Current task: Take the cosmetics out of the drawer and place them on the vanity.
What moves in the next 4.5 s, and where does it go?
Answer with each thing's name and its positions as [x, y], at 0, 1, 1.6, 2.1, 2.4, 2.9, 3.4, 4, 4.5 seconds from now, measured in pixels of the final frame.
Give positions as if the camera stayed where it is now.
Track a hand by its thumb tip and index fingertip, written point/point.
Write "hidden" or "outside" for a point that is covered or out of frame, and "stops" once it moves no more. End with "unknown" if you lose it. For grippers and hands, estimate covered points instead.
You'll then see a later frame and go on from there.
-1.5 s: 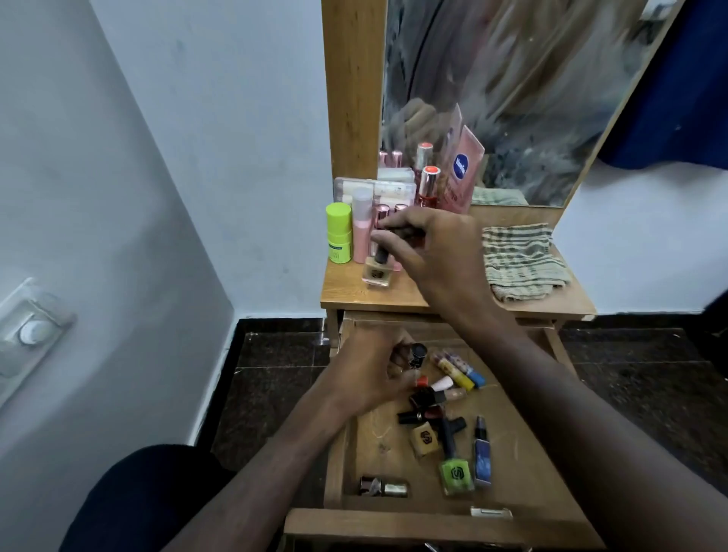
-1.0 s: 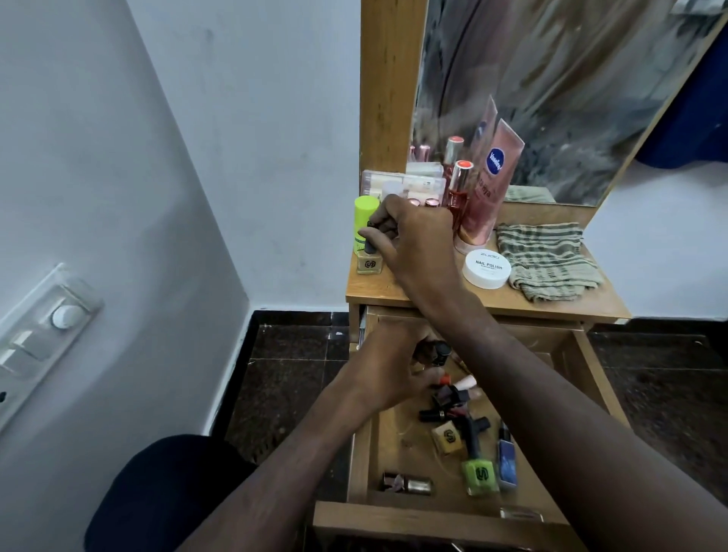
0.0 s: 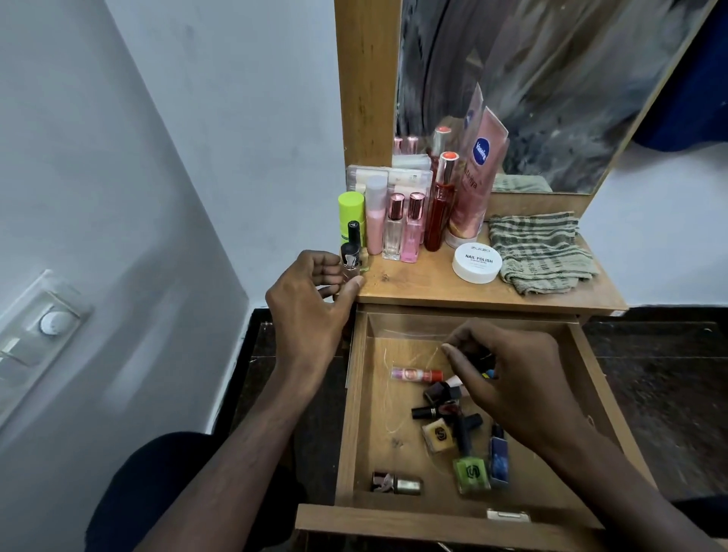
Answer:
yellow square nail polish bottle: [441, 434] [441, 434] [422, 458] [414, 327] [391, 252] [385, 252] [382, 250] stops
green square nail polish bottle: [470, 469] [470, 469] [462, 471] [449, 331] [411, 254] [409, 256] [406, 256] [406, 250] [406, 250]
gold nail polish with patterned black cap: [396, 484] [396, 484] [396, 484] [396, 484] [396, 484] [396, 484] [396, 484] [396, 484] [428, 463]
left hand: [361, 273]/[336, 261] [433, 423]/[439, 400] [441, 457]/[441, 416] [414, 327]/[412, 304] [394, 249]/[388, 213] [382, 248]/[382, 217] [379, 265]/[369, 213] [431, 328]/[435, 310] [422, 338]/[434, 334]
right hand: [447, 353]/[447, 349] [451, 423]/[461, 403] [455, 438]/[455, 418] [458, 312]/[469, 293] [409, 240]/[421, 228] [414, 228]/[421, 214] [408, 271]/[423, 251] [432, 436]/[426, 423] [433, 461]/[431, 446]

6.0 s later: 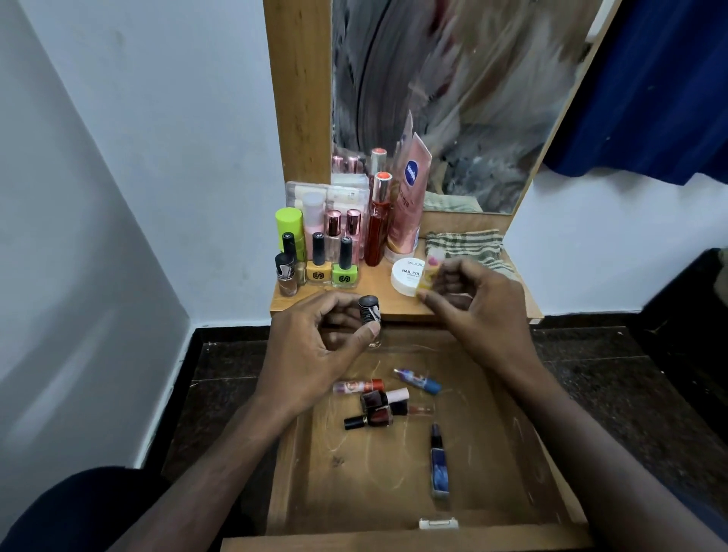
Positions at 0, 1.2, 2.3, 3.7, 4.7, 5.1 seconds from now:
gold nail polish with patterned black cap: [370, 316] [314, 280] [310, 276] stops
yellow lip balm tube: [430, 271] [419, 249] stops
dark red nail polish with black cap: [370, 420] [370, 420] [370, 420] [377, 407] [324, 284] [326, 285]
dark nail polish with white cap: [382, 399] [382, 399] [382, 399] [398, 400] [345, 283] [345, 284]
left hand: [373, 325]/[368, 304] [274, 288]/[257, 283] [374, 403]/[388, 379] [374, 410]/[379, 401] [333, 297]/[311, 266] [336, 303]/[322, 298]
right hand: [420, 296]/[433, 279] [309, 298]/[324, 280] [419, 398]/[405, 382] [398, 399]/[402, 391] [351, 297]/[362, 273] [363, 304]/[374, 293]

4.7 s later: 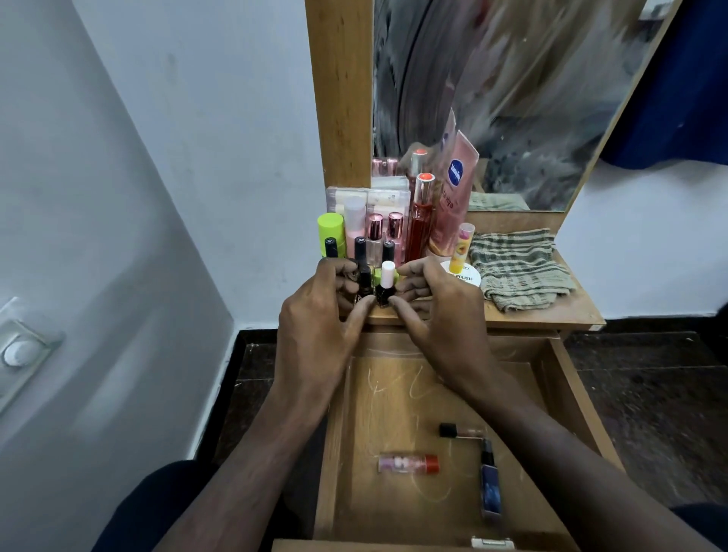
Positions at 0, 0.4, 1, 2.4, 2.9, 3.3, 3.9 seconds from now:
small blue spray bottle: [490, 481] [490, 481] [494, 491] [457, 347] [411, 259] [408, 254] [408, 254]
small clear vial with black cap: [461, 431] [461, 431] [461, 431] [415, 387] [411, 389] [424, 377] [437, 344]
left hand: [373, 298]/[352, 268] [376, 304]/[362, 300] [429, 454]/[436, 430] [415, 385]/[423, 375] [417, 395]/[424, 378] [427, 381]/[430, 360] [438, 347]/[434, 328]
right hand: [392, 298]/[402, 274] [404, 306]/[416, 294] [489, 483]/[511, 460] [457, 344]/[461, 334] [414, 256]/[417, 246] [441, 287]/[441, 277] [439, 360]/[435, 341]

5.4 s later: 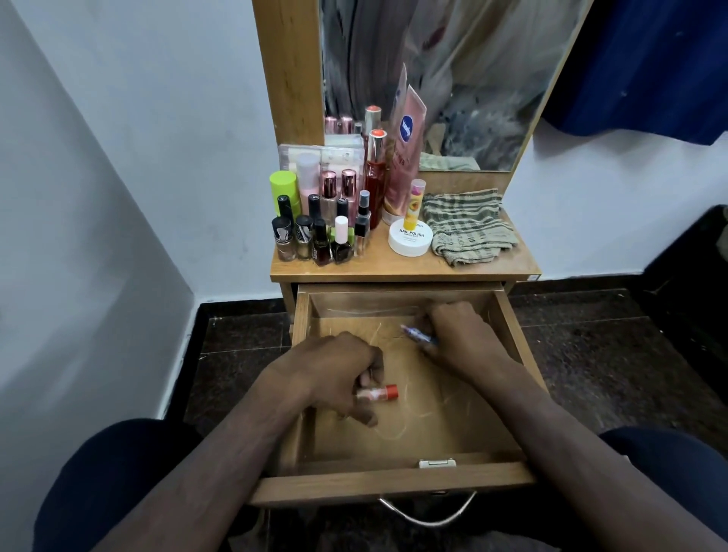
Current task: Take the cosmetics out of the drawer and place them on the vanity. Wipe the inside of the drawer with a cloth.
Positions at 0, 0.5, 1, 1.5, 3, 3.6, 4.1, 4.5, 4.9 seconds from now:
blue lip balm tube: [420, 336] [421, 270] [424, 213] stops
red and pink lip balm tube: [377, 394] [381, 330] [383, 296] [412, 250] [413, 218] stops
green checked cloth: [468, 226] [468, 226] [468, 226] [468, 226] [483, 236] [464, 327] [429, 334] [411, 381] [453, 369]
left hand: [376, 416]/[380, 378] [384, 336]/[389, 319] [390, 300]/[387, 275] [419, 253]/[407, 230] [396, 331]/[400, 318] [366, 322]/[371, 323] [368, 315]/[372, 318] [364, 304]/[368, 311] [367, 315]/[370, 316]
right hand: [419, 335]/[423, 323] [413, 282]/[424, 270] [419, 222]/[432, 210] [418, 284]/[425, 259] [447, 295]/[456, 231] [476, 283]/[450, 303] [393, 374]/[387, 334] [391, 352]/[405, 360] [413, 343]/[427, 351]

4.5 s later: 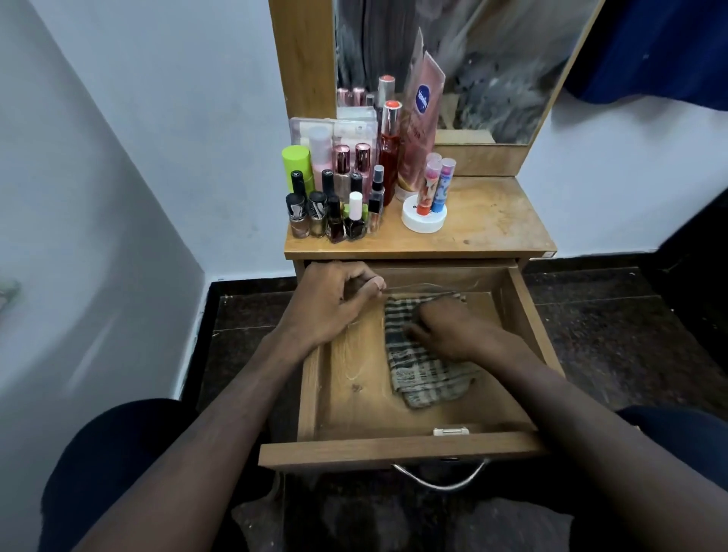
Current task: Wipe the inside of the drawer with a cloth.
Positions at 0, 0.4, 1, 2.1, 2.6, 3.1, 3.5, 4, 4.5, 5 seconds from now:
green checked cloth: [423, 355] [465, 343] [378, 349] [362, 372] [378, 339] [402, 326] [440, 330] [372, 330] [459, 343] [468, 378]
left hand: [378, 279]/[382, 286] [380, 290]/[383, 291] [366, 267]/[372, 288] [362, 256]/[372, 285] [366, 266]/[372, 290] [355, 256]/[367, 272] [365, 270]/[370, 284] [369, 269]/[372, 281] [367, 275]/[370, 286] [349, 262]/[355, 285]
right hand: [403, 327]/[418, 335] [426, 317]/[439, 326] [347, 343]/[360, 347] [341, 395]/[341, 375] [367, 348]/[360, 308] [386, 345]/[379, 302] [419, 344]/[423, 302] [331, 360]/[334, 303] [429, 343]/[436, 299] [478, 392]/[475, 394]

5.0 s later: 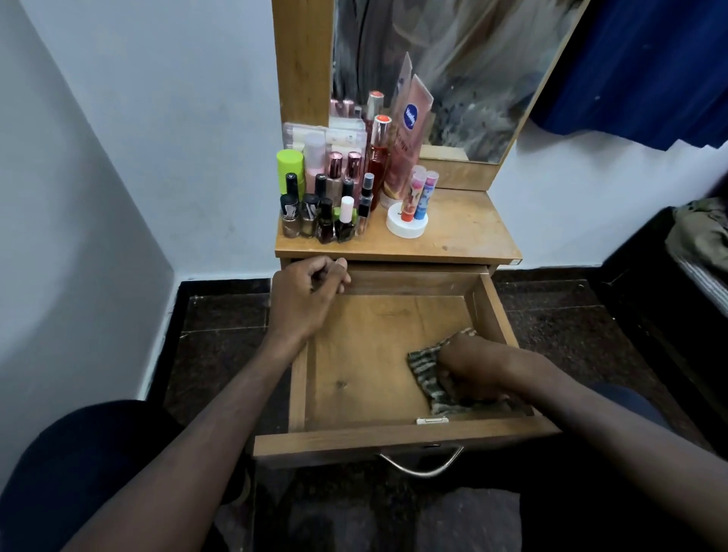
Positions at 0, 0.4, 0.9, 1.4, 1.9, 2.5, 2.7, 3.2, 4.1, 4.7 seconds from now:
green checked cloth: [448, 373] [350, 359] [388, 330] [457, 400] [347, 376] [416, 326] [418, 330] [442, 351] [497, 357] [495, 342]
left hand: [343, 262]/[348, 283] [351, 266]/[358, 288] [353, 270]/[357, 290] [345, 260]/[356, 282] [334, 264]/[355, 286] [412, 296]/[408, 297] [410, 288]/[405, 300] [430, 309]/[436, 330] [514, 316]/[517, 348] [518, 291]/[515, 324]
right hand: [457, 386]/[454, 389] [335, 390]/[334, 379] [387, 333]/[379, 299] [453, 389]/[442, 389] [335, 345]/[330, 336] [442, 312]/[415, 303] [464, 284]/[415, 303] [485, 336]/[488, 329] [523, 337]/[509, 346] [527, 334]/[512, 341]

